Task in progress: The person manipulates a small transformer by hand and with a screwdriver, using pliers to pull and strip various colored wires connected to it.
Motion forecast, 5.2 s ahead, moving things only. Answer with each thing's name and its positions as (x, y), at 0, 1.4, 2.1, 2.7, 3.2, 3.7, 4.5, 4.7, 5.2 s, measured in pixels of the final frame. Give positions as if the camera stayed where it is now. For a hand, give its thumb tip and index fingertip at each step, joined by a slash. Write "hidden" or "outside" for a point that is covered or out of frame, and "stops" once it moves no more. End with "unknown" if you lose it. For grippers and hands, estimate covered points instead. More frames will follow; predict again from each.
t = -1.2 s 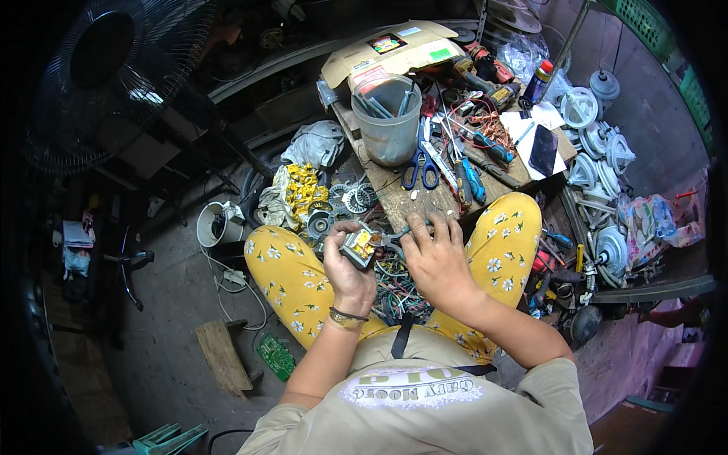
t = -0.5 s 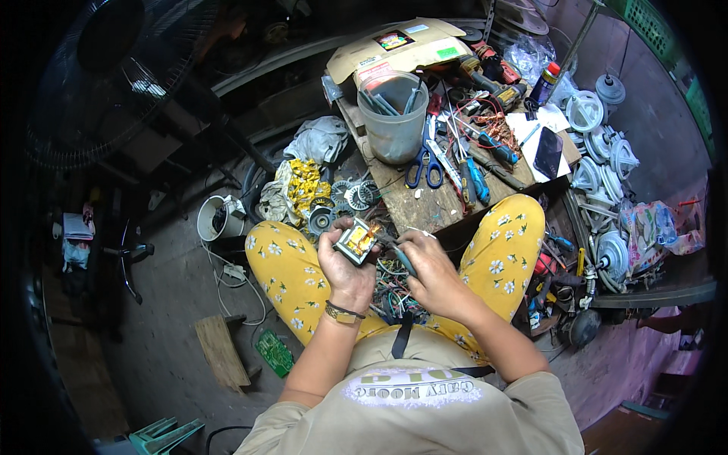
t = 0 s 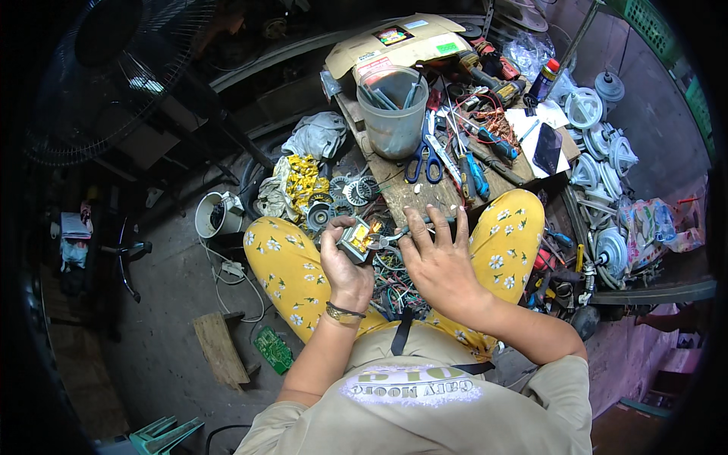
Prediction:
small transformer with yellow tape: (357, 240) (353, 239) (355, 243) (368, 242) (377, 223) (372, 205) (393, 214) stops
green-handled pliers: (404, 232) (390, 238) (392, 252) (431, 224) (432, 189) stops
left hand: (336, 228)/(347, 220) (330, 230)/(339, 219) (334, 231)/(345, 220) (346, 230)/(366, 226) (351, 207)/(377, 209) (382, 214)/(372, 197) (399, 226)/(380, 206) stops
right hand: (413, 259)/(412, 240) (407, 256)/(400, 240) (420, 276)/(406, 257) (431, 237)/(433, 226) (466, 191)/(468, 179) (557, 285)/(566, 281) (585, 262)/(585, 266) (610, 292)/(615, 283) (480, 277)/(477, 249)

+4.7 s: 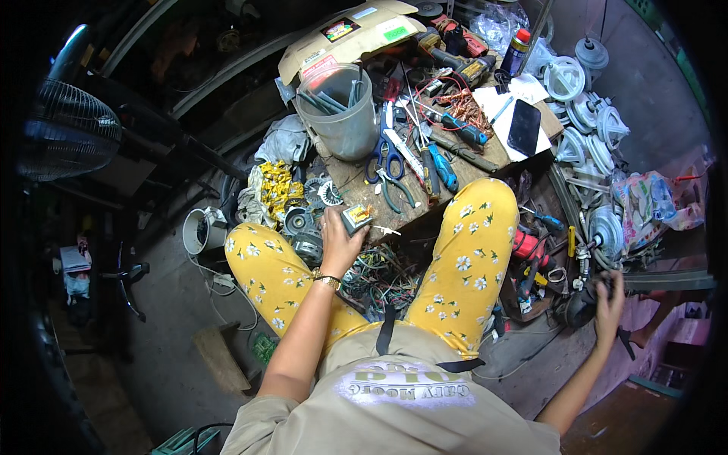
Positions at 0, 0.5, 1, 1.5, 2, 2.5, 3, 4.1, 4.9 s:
metal hacksaw: hidden (415, 246) (369, 211) (368, 207) (350, 193) (343, 183) (347, 196) (344, 177) (346, 178)
right hand: (603, 282)/(609, 271) (442, 283)/(436, 253) (410, 266)/(404, 241) (406, 264)/(402, 237) (394, 252)/(385, 225) (386, 242)/(376, 215) (396, 258)/(386, 229) (384, 231)/(377, 203) (388, 235)/(380, 205)

